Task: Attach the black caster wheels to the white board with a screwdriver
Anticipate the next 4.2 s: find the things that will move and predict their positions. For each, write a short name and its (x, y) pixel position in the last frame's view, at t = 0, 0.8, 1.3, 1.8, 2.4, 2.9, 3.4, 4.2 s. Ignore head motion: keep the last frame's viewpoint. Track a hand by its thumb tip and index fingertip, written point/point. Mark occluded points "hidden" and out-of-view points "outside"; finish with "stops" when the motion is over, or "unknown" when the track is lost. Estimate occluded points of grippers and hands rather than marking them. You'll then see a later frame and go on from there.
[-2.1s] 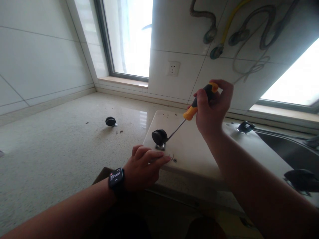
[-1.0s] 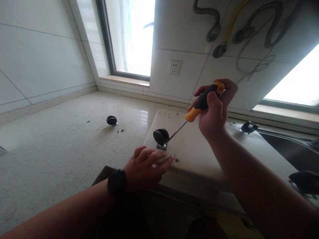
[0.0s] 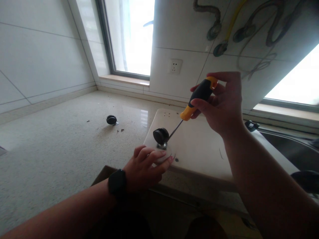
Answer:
yellow and black screwdriver: (190, 110) (193, 110) (192, 111) (181, 108) (172, 104) (180, 106) (180, 106) (190, 103)
left hand: (159, 166)/(172, 160) (155, 155)/(162, 138) (154, 149)/(158, 134) (153, 150)/(145, 128) (161, 167)/(148, 129) (160, 163)/(148, 129) (161, 162)/(149, 129) (162, 162)/(150, 128)
right hand: (189, 105)/(210, 79) (200, 103)/(217, 80) (199, 103)/(217, 81) (181, 104)/(187, 71) (167, 95)/(169, 85) (180, 92)/(174, 84) (179, 91)/(168, 84) (192, 86)/(170, 79)

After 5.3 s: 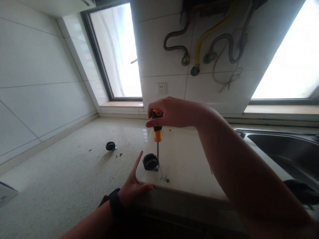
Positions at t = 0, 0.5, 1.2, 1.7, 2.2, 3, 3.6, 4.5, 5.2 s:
right hand: (149, 128)/(151, 120) (151, 130)/(154, 120) (157, 126)/(146, 116) (149, 122)/(155, 117) (148, 128)/(161, 121) (159, 126)/(141, 119) (160, 127)/(144, 119) (155, 128)/(139, 118) (153, 124)/(156, 112)

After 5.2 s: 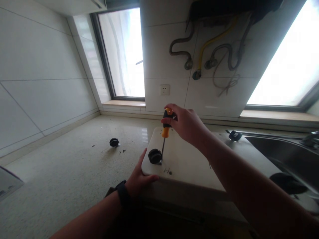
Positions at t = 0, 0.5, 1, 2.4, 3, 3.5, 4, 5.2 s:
yellow and black screwdriver: (165, 132) (165, 136) (164, 135) (239, 157) outside (274, 228) (270, 220) hidden
white board: (198, 161) (198, 161) (198, 161) (198, 159) (214, 171) (214, 176) (201, 162) (201, 159)
black caster wheel: (155, 157) (155, 157) (155, 157) (155, 157) (169, 178) (208, 203) (217, 188) (233, 176)
left hand: (158, 177)/(147, 148) (157, 177)/(147, 148) (158, 178)/(149, 150) (161, 178)/(147, 152) (178, 220)/(155, 178) outside/(190, 218) (153, 163)/(152, 155) (165, 179)/(160, 161)
right hand: (162, 120)/(165, 110) (165, 124)/(161, 113) (160, 121)/(162, 113) (264, 132)/(262, 121) (272, 221)/(268, 198) (261, 198)/(261, 179) (248, 177)/(248, 163) (229, 154)/(223, 155)

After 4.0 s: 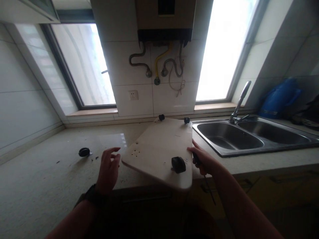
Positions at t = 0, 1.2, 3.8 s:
white board: (163, 147) (158, 143) (155, 144)
black caster wheel: (85, 153) (85, 153) (134, 153)
black caster wheel: (178, 165) (184, 152) (179, 150)
left hand: (119, 155)/(120, 149) (132, 165)/(129, 154) (131, 158)/(135, 146)
right hand: (188, 147)/(191, 139) (180, 136)/(178, 138) (181, 145)/(182, 146)

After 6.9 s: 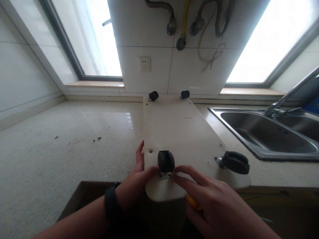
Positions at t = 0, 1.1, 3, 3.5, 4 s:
yellow and black screwdriver: (195, 202) (201, 194) hidden hidden (259, 202)
black caster wheel: (166, 163) (165, 155) stops
small dark screw: (56, 137) (56, 137) hidden hidden (166, 218)
right hand: (193, 199)/(172, 184) (194, 189)/(178, 180) unknown

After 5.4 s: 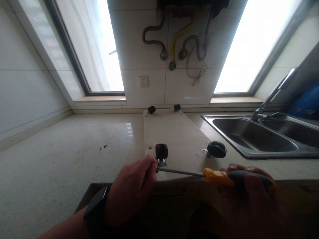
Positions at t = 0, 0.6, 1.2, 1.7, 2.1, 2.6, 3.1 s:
yellow and black screwdriver: (219, 177) (211, 159) (203, 141) (196, 138) (191, 138) (173, 133) (171, 132)
small dark screw: (157, 169) (160, 165) (164, 161) (162, 158) (160, 159) (158, 161) (157, 164)
left hand: (155, 165)/(154, 176) (156, 186)/(154, 170) (155, 187)/(154, 170) (156, 186)/(155, 171) (156, 186)/(154, 170) (157, 188)/(156, 169) (158, 187)/(159, 167)

